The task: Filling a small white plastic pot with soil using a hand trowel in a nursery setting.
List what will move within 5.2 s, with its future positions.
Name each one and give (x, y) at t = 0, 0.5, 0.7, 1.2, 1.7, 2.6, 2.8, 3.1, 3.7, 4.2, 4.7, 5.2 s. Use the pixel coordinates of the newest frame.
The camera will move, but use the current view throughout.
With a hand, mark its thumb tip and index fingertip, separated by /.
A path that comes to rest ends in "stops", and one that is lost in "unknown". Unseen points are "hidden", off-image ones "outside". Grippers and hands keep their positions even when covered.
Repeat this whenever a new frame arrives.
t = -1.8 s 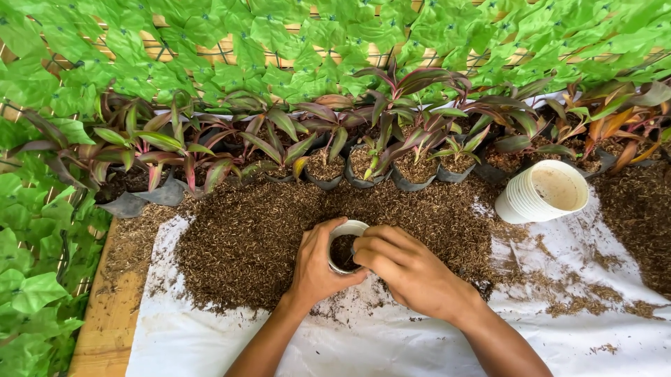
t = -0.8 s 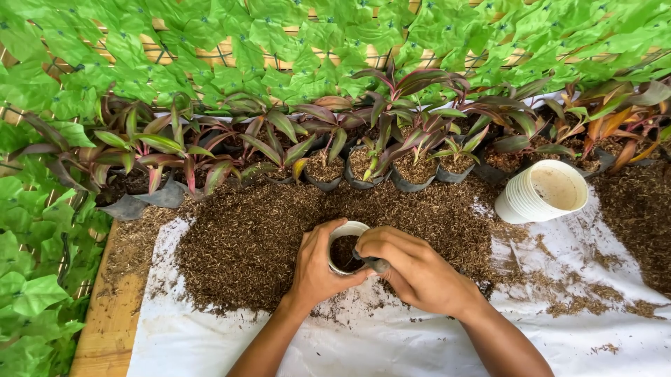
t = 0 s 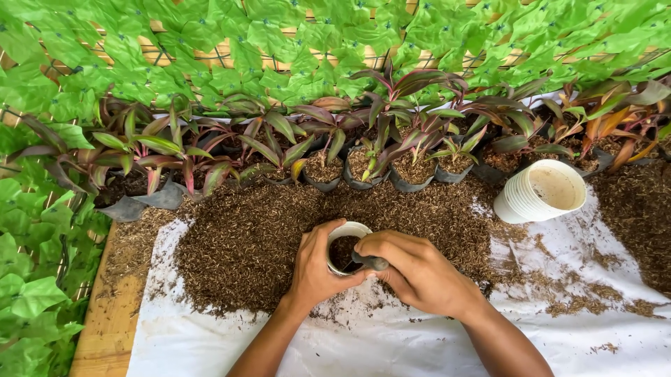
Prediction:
small black hand trowel: (363, 260) (361, 252) (362, 246) (365, 242) (365, 246) (370, 243) (369, 245) (367, 243) (401, 233) (413, 205) (412, 223) (414, 221)
right hand: (369, 266)/(359, 252) (368, 259)/(361, 245) (369, 258)/(362, 241) (367, 253)/(369, 239) (359, 258)/(367, 245) (363, 255)/(374, 243) (368, 252)/(378, 242) (369, 251)/(377, 237) (418, 232)/(424, 225) (417, 204)/(428, 197) (435, 235)/(433, 218) (436, 231)/(427, 211)

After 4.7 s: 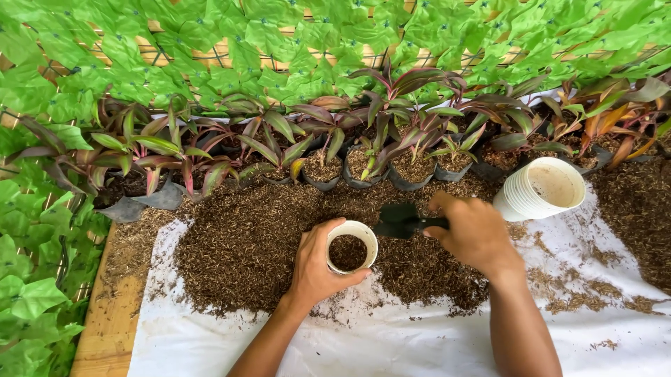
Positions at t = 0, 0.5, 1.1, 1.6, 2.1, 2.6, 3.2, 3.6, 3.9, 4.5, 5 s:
small black hand trowel: (411, 222) (413, 220) (403, 228) (430, 214) (458, 222) (420, 216) (424, 217) (404, 222) (405, 195) (369, 235) (362, 238)
right hand: (434, 234)/(432, 216) (435, 229)/(426, 209) (435, 236)/(423, 215) (459, 227)/(449, 214) (485, 229)/(473, 212) (446, 227)/(441, 226) (452, 224)/(438, 216) (428, 227)/(423, 217) (408, 210)/(403, 203) (374, 234)/(364, 232) (366, 239)/(356, 236)

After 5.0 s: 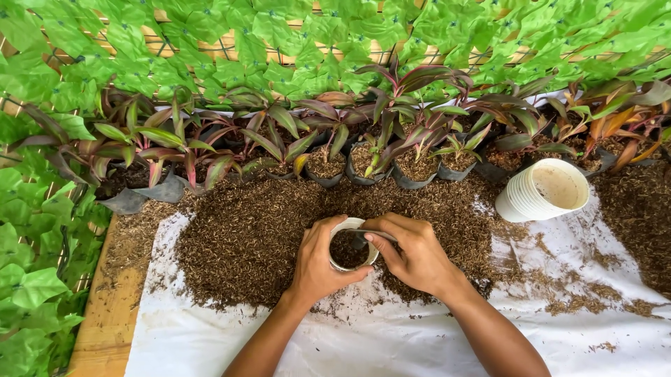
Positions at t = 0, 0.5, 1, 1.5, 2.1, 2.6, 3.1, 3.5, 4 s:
small black hand trowel: (366, 236) (359, 241) (350, 241) (352, 235) (357, 233) (358, 230) (365, 232) (362, 226) (353, 233)
right hand: (371, 236)/(360, 233) (363, 242)/(354, 238) (356, 245)/(348, 236) (361, 240)/(351, 233) (364, 235)/(353, 229) (367, 233)/(354, 227) (370, 232)/(356, 226) (374, 229)/(361, 218) (362, 235)/(349, 226)

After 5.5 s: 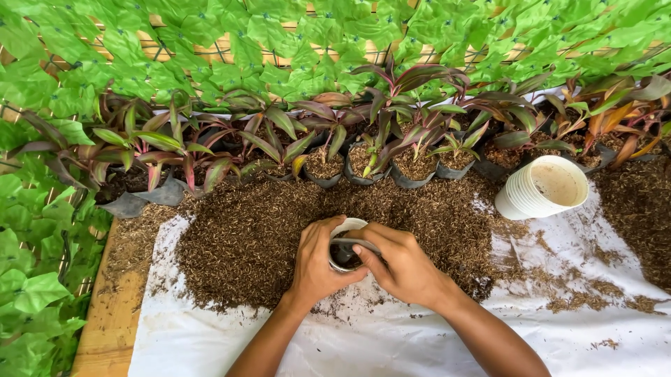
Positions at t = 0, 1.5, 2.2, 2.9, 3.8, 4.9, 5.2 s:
small black hand trowel: (348, 246) (352, 233) (346, 238) (344, 249) (354, 234) (346, 245) (346, 245)
right hand: (358, 245)/(344, 240) (363, 237)/(347, 227) (361, 242)/(349, 233) (358, 253)/(348, 241) (364, 236)/(350, 227) (355, 247)/(341, 240) (355, 247)/(343, 239)

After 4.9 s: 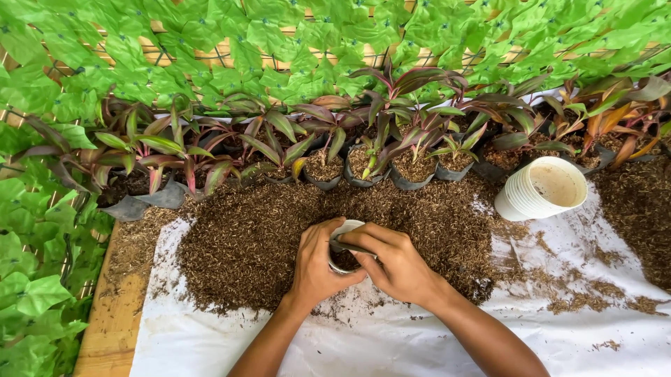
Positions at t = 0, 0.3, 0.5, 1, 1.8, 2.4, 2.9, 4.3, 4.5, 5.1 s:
small black hand trowel: (345, 246) (345, 246) (345, 251) (355, 252) (363, 237) (365, 234) (366, 232) (366, 231) (364, 234) (362, 238)
right hand: (354, 248)/(340, 241) (354, 248)/(342, 240) (354, 252)/(340, 245) (363, 255)/(354, 243) (373, 238)/(360, 232) (372, 236)/(358, 229) (376, 235)/(362, 228) (376, 233)/(363, 228) (373, 238)/(362, 233) (371, 241)/(359, 227)

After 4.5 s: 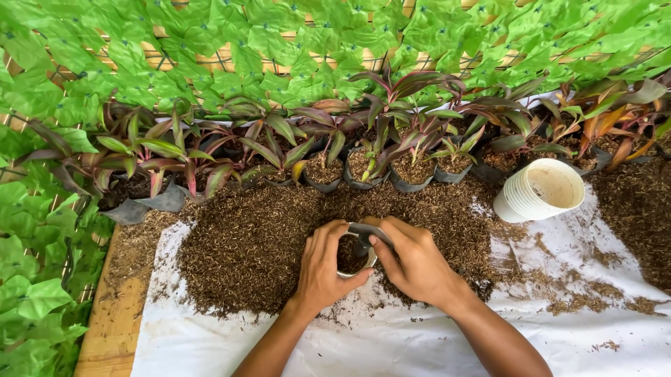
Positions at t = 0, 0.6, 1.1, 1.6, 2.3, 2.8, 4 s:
small black hand trowel: (364, 236) (362, 240) (355, 244) (362, 230) (354, 232) (350, 237) (357, 238)
right hand: (373, 239)/(362, 235) (371, 243)/(359, 229) (361, 246)/(351, 234) (368, 232)/(359, 217) (365, 235)/(351, 225) stops

